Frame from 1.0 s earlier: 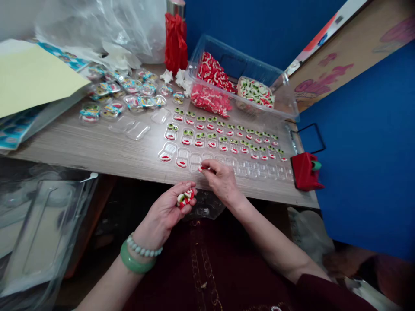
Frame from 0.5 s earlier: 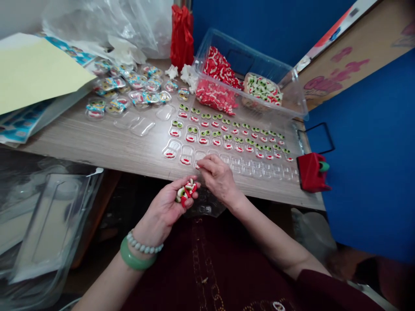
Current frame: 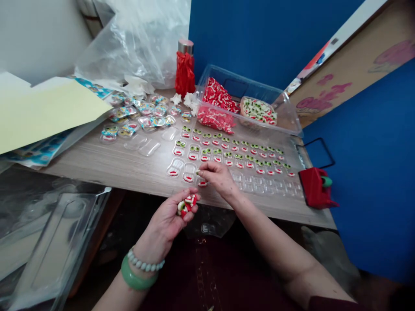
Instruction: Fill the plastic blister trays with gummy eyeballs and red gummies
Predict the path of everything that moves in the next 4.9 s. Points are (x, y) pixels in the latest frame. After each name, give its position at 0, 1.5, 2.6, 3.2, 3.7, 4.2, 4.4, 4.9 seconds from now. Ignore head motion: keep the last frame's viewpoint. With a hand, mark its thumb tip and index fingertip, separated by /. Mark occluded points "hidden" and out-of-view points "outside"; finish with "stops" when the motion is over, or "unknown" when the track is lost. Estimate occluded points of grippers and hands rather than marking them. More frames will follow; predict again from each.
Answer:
handful of mixed gummies: (187, 206) (174, 196) (202, 216) (206, 212) (204, 212) (201, 210) (199, 207) (199, 207)
green gummy eyeball: (198, 172) (172, 161) stops
left hand: (192, 192)/(195, 190) (176, 184)/(180, 180) (206, 203)/(209, 204) (211, 198)/(217, 201) (206, 199)/(214, 199) (203, 198)/(211, 197) (201, 196)/(209, 194) (202, 196)/(207, 193)
right hand: (198, 173)/(199, 174) (182, 164)/(179, 166) (210, 201)/(208, 203) (221, 189)/(219, 188) (223, 185)/(216, 183) (219, 183)/(214, 184) (219, 183)/(214, 181) (211, 192)/(209, 196)

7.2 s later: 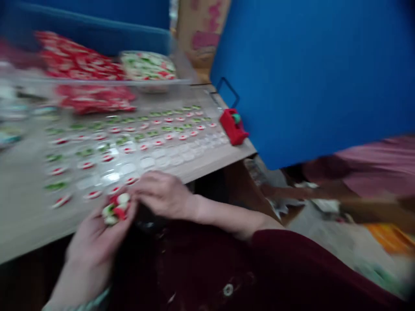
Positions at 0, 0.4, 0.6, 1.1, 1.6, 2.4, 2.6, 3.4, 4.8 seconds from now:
handful of mixed gummies: hidden (106, 203) (99, 208) (111, 223) (121, 223) (147, 209) (141, 209) (128, 206) (73, 224)
red and white teeth gummy: hidden hidden hidden hidden (122, 204) (157, 164) (160, 168) hidden (159, 168)
right hand: (139, 193)/(131, 197) (108, 211)/(101, 211) (98, 215)/(96, 219) (112, 206)/(104, 215) (136, 201)/(126, 195) (163, 161)/(158, 166) (163, 165)/(161, 170) (134, 191)/(123, 192) (76, 181)/(80, 184)

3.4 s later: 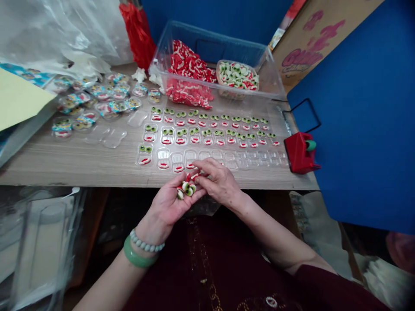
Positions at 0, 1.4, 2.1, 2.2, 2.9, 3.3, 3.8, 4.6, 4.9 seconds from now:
handful of mixed gummies: (187, 187) (149, 182) (154, 185) (154, 186) (161, 193) (155, 191) (154, 190) (153, 191) (154, 195)
green gummy eyeball: hidden hidden hidden hidden (158, 175) (161, 162) (161, 147) (162, 149) (163, 150)
left hand: (185, 173)/(191, 170) (151, 171)/(153, 165) (155, 173)/(157, 169) (156, 174)/(159, 170) (162, 179)/(161, 176) stops
right hand: (198, 177)/(190, 173) (159, 150)/(159, 154) (160, 174)/(158, 177) (161, 176)/(159, 179) (162, 176)/(161, 178) (164, 162)/(160, 166) (163, 148)/(163, 154) (163, 148)/(163, 151) (160, 177)/(157, 181)

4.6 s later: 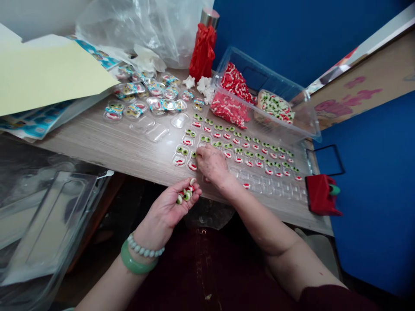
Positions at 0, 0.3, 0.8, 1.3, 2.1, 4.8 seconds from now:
handful of mixed gummies: (185, 194) (186, 199) (197, 200) (195, 190) (193, 192) (204, 224)
green gummy eyeball: hidden hidden (209, 179) (207, 163) (210, 160) (210, 160)
left hand: (192, 182)/(193, 180) (194, 184)/(193, 182) (205, 187)/(204, 183) (202, 179)/(201, 174) (197, 179)/(200, 177) (208, 203)/(210, 198)
right hand: (200, 155)/(197, 156) (198, 184)/(194, 186) (214, 181)/(212, 180) (212, 164)/(206, 166) (215, 171)/(210, 173) (203, 218)/(201, 214)

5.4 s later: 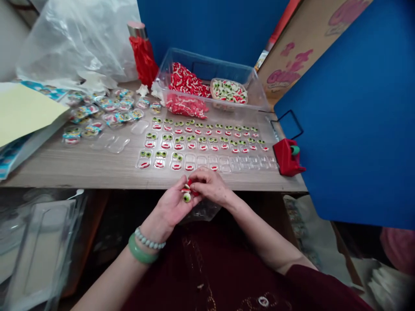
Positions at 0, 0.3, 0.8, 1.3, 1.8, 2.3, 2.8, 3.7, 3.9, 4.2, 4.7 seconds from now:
handful of mixed gummies: (187, 194) (191, 193) (189, 198) (186, 194) (185, 186) (182, 184) (182, 181) (187, 183) (186, 181) (185, 180) (183, 179)
green gummy eyeball: hidden hidden hidden hidden (188, 177) (191, 166) (188, 154) stops
left hand: (187, 177)/(196, 175) (190, 178)/(195, 177) (194, 185)/(194, 183) (193, 185)/(194, 174) (186, 177)/(188, 173) (186, 177)/(184, 177) (184, 174)/(185, 173) (189, 175)/(190, 172) (188, 173)/(189, 169) (189, 171)/(189, 168) (184, 170)/(187, 169)
right hand: (192, 184)/(189, 183) (198, 183)/(196, 184) (197, 186)/(195, 190) (188, 197)/(186, 200) (190, 179)/(188, 177) (193, 167)/(191, 167) (189, 155)/(187, 156) (194, 156)/(190, 159) stops

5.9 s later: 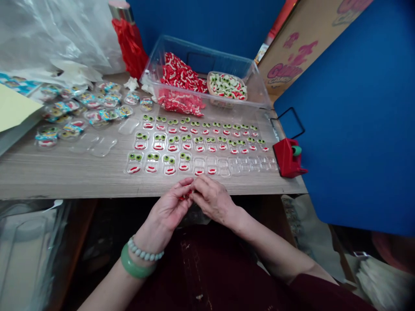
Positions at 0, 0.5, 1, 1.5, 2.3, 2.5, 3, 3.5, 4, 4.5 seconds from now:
handful of mixed gummies: (187, 194) (186, 186) (184, 182) (184, 191) (184, 185) (190, 192) (207, 196) (211, 185) (205, 193) (219, 194)
red and white teeth gummy: hidden hidden hidden hidden (187, 184) (194, 187) (226, 172) stops
red and white teeth gummy: hidden hidden hidden hidden hidden hidden hidden hidden (212, 191) (242, 171)
green gummy eyeball: hidden hidden hidden (184, 185) (200, 162) stops
left hand: (193, 188)/(191, 179) (182, 180)/(184, 175) (169, 172)/(183, 168) (181, 181)/(186, 176) (180, 177)/(186, 171) (190, 182)/(193, 176) (211, 188)/(213, 185) (209, 176)/(215, 174) (209, 182)/(214, 176) (222, 186)/(227, 184)
right hand: (192, 193)/(190, 195) (195, 159)/(196, 163) (192, 167)/(187, 168) (190, 180)/(182, 182) (195, 177)/(189, 178) (201, 186)/(194, 186) (229, 175)/(225, 174) (229, 172)/(222, 173) (215, 189)/(212, 192) (243, 170)/(239, 168)

